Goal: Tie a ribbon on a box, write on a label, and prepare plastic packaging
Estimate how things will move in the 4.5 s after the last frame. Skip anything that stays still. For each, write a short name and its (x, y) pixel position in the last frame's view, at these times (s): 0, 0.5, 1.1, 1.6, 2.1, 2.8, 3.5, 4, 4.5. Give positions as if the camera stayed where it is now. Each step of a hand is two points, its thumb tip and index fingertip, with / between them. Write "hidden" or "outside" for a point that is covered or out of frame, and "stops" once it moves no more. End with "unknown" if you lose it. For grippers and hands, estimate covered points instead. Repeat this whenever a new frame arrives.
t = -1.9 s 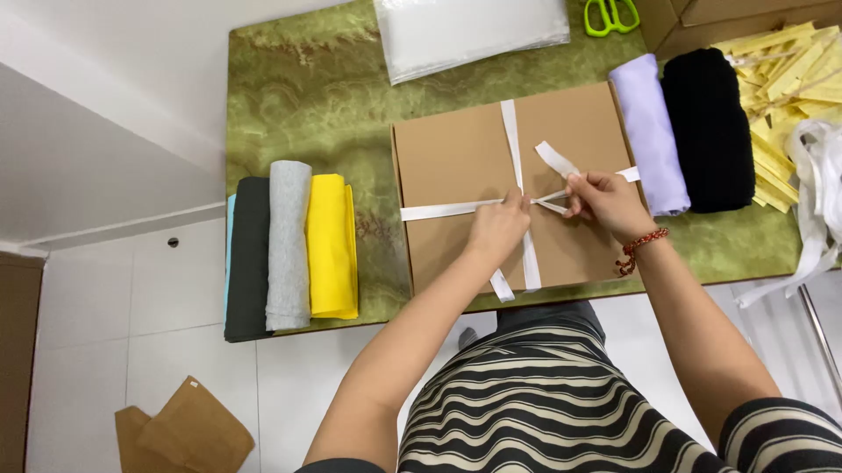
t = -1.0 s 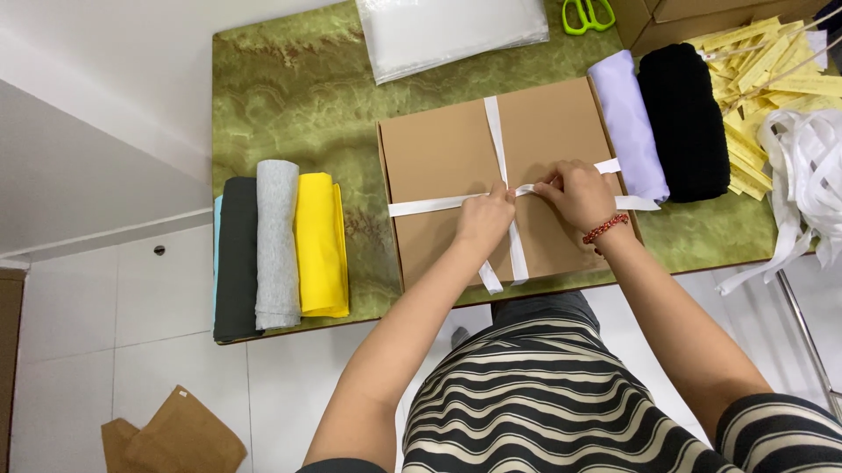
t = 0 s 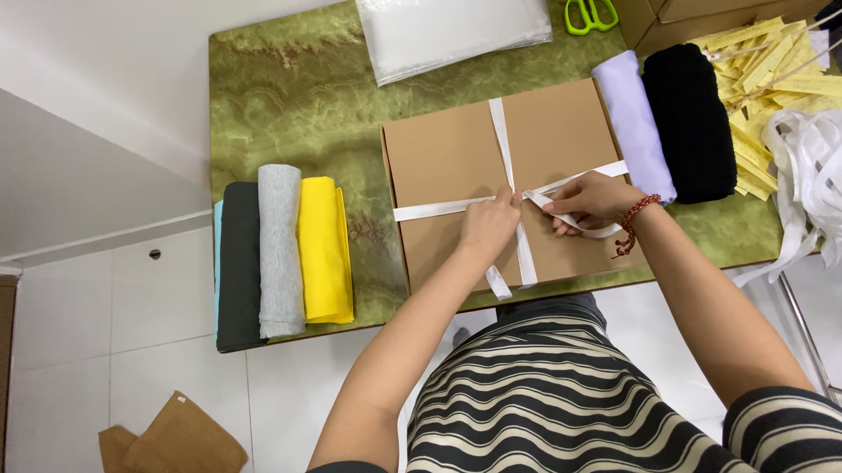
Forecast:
brown cardboard box: (510, 191) (510, 191) (496, 230) (491, 230) stops
white ribbon: (520, 196) (516, 206) (501, 239) (497, 236) (494, 235) (497, 241) (488, 236) (490, 232) (492, 240)
left hand: (510, 207)/(514, 200) (503, 209)/(515, 206) (483, 256)/(480, 251) (472, 233)/(466, 245) (483, 189)/(487, 214) (497, 235)/(500, 238) (494, 241)/(501, 222) (499, 235)/(502, 221) (493, 239)/(480, 228)
right hand: (546, 210)/(547, 211) (546, 226)/(544, 232) (547, 239)/(553, 252) (539, 206)/(549, 236) (509, 197)/(524, 226) (504, 226)/(502, 241) (498, 239)/(481, 227) (497, 240)/(489, 228) (505, 242)/(505, 233)

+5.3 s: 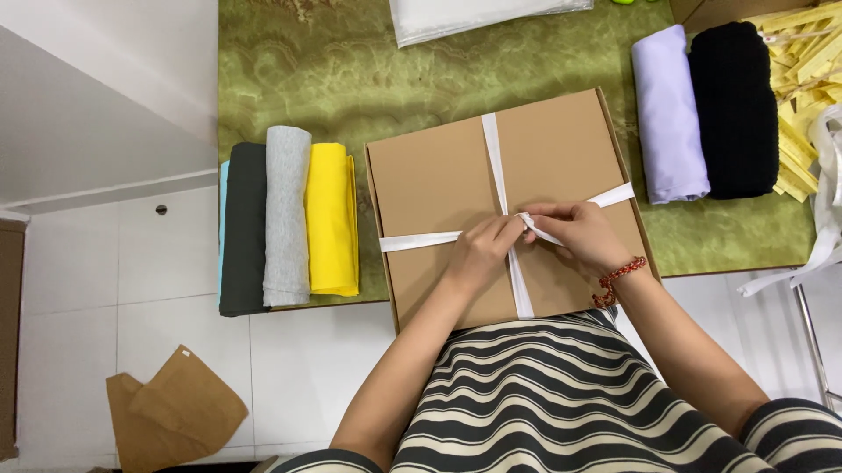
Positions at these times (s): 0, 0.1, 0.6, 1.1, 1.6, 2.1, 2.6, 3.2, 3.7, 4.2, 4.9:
left hand: (514, 228)/(518, 233) (514, 227)/(517, 234) (486, 229)/(488, 204) (468, 244)/(474, 230) (522, 249)/(526, 235) (494, 211)/(494, 190) (495, 212)/(496, 203) (527, 224)/(518, 212) (516, 214)/(516, 202) (511, 212)/(512, 200) (504, 192)/(501, 197)
right hand: (529, 221)/(523, 213) (526, 221)/(518, 221) (535, 210)/(536, 210) (554, 201)/(553, 203) (534, 190)/(524, 171) (547, 230)/(552, 222) (547, 209)/(560, 181) (535, 201)/(531, 191) (548, 209)/(523, 179) (555, 204)/(535, 193) (550, 242)/(547, 240)

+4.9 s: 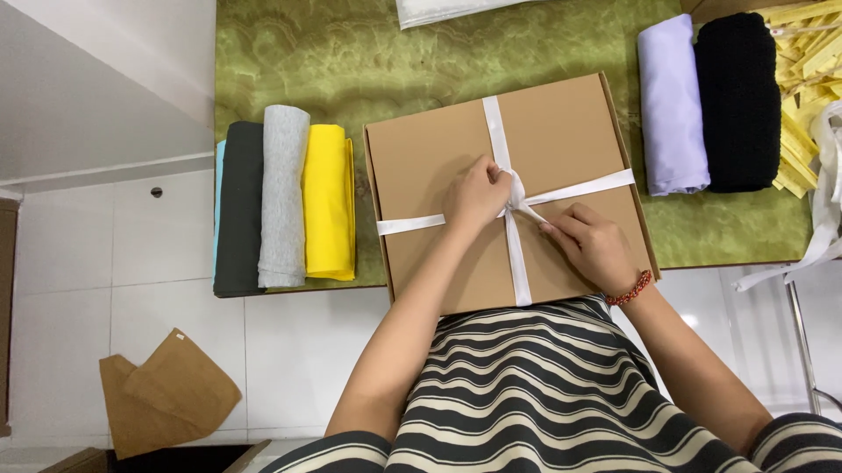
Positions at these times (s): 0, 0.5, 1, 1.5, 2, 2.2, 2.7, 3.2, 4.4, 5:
brown cardboard box: (507, 194) (507, 194) (507, 194) (507, 194) (507, 194) (507, 194) (507, 194) (507, 194) (508, 199) (498, 152)
white ribbon: (514, 202) (515, 201) (505, 205) (506, 206) (511, 204) (508, 204) (510, 206) (508, 213) (509, 216) (500, 163)
left hand: (504, 178)/(500, 182) (524, 186)/(516, 178) (491, 218)/(490, 213) (470, 249)/(465, 249) (481, 200)/(463, 188) (491, 191)/(476, 190) (502, 201)/(497, 206) (477, 208)/(480, 210) (443, 211)/(446, 212) (453, 169)/(454, 169)
right hand: (548, 230)/(545, 228) (532, 251)/(554, 253) (508, 215)/(506, 203) (508, 214)/(503, 205) (548, 179)/(551, 174) (535, 179)/(539, 187) (531, 188)/(532, 189) (552, 188)/(552, 187) (538, 318)/(537, 257) (526, 259)/(526, 200)

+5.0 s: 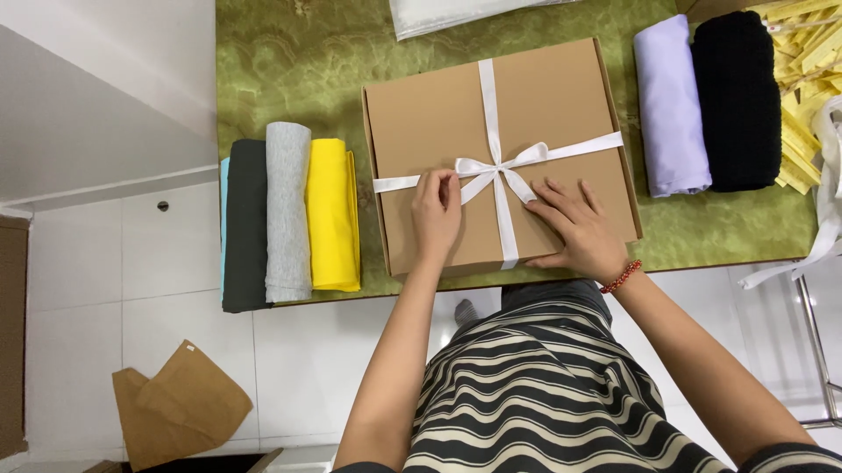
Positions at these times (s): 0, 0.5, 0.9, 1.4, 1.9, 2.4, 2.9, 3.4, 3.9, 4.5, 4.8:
brown cardboard box: (496, 158) (493, 141) (491, 137) stops
white ribbon: (499, 168) (493, 148) (491, 141) stops
yellow paper label: hidden hidden hidden hidden hidden hidden hidden hidden hidden (759, 131) (722, 143)
left hand: (452, 177)/(453, 177) (452, 163)/(451, 161) (459, 166)/(455, 159) (488, 196)/(469, 160) (511, 198)/(483, 155) (677, 158)/(682, 122) (807, 166)/(818, 151) (806, 175)/(814, 163) outside/(811, 79) (748, 127)/(738, 122) (709, 137)/(697, 135)
right hand: (528, 263)/(526, 205) (532, 244)/(520, 185) (531, 243)/(520, 184) (524, 245)/(533, 180) (528, 246)/(538, 186) (662, 197)/(655, 191) (831, 143)/(827, 136) (775, 173)/(791, 140) (831, 155)/outside (797, 119)/(800, 101) (759, 114)/(754, 100)

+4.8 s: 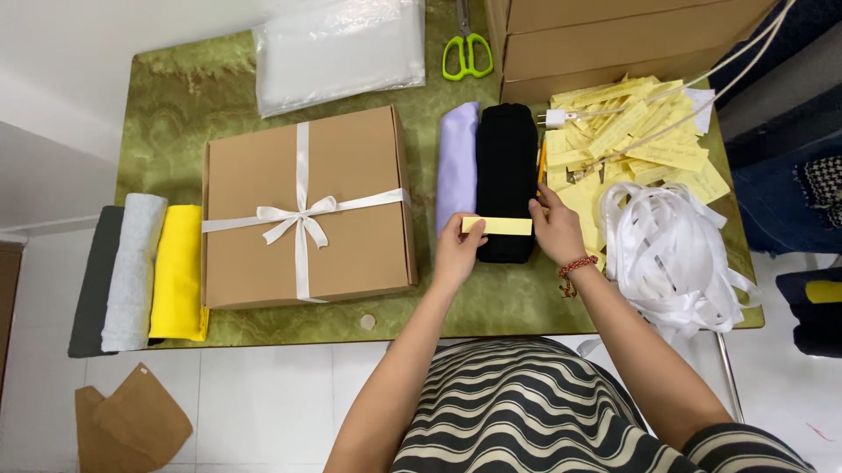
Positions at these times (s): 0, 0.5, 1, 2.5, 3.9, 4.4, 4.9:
yellow paper label: (497, 226) (478, 217) (423, 225) (330, 223) (327, 214) stops
orange pencil: (542, 164) (546, 160) (545, 170) (380, 205) stops
left hand: (482, 221)/(480, 217) (462, 216)/(463, 214) (404, 228)/(405, 219) (310, 264)/(317, 238) (305, 252)/(310, 242) stops
right hand: (531, 200)/(538, 185) (541, 190)/(545, 188) (542, 174)/(545, 181) (360, 205)/(349, 204) (332, 223)/(333, 222) (341, 229)/(343, 226) (340, 225)/(343, 223)

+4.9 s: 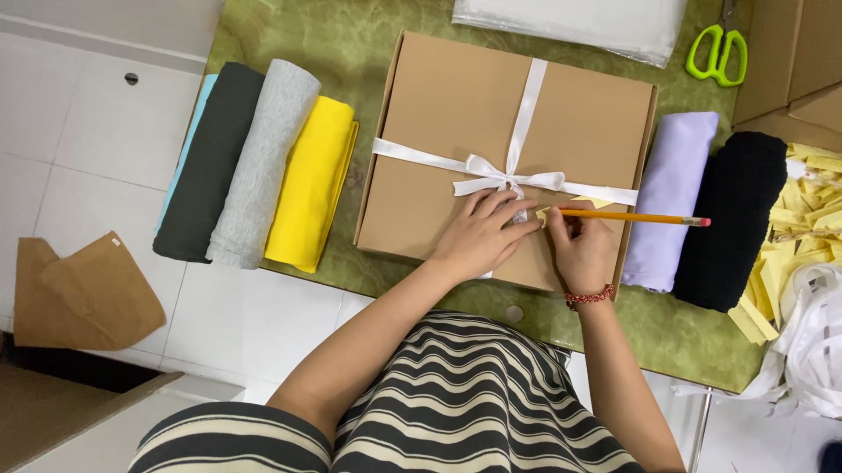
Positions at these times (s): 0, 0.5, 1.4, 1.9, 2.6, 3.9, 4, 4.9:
yellow paper label: (574, 205) (574, 208) (575, 207) (576, 205) (574, 210) (558, 218) stops
orange pencil: (626, 217) (636, 213) (638, 216) (643, 217) (665, 234) (630, 227) stops
right hand: (557, 212)/(559, 211) (560, 212)/(561, 212) (563, 211)/(566, 213) (570, 209)/(571, 210) (584, 205)/(586, 202) (562, 217)/(559, 217) stops

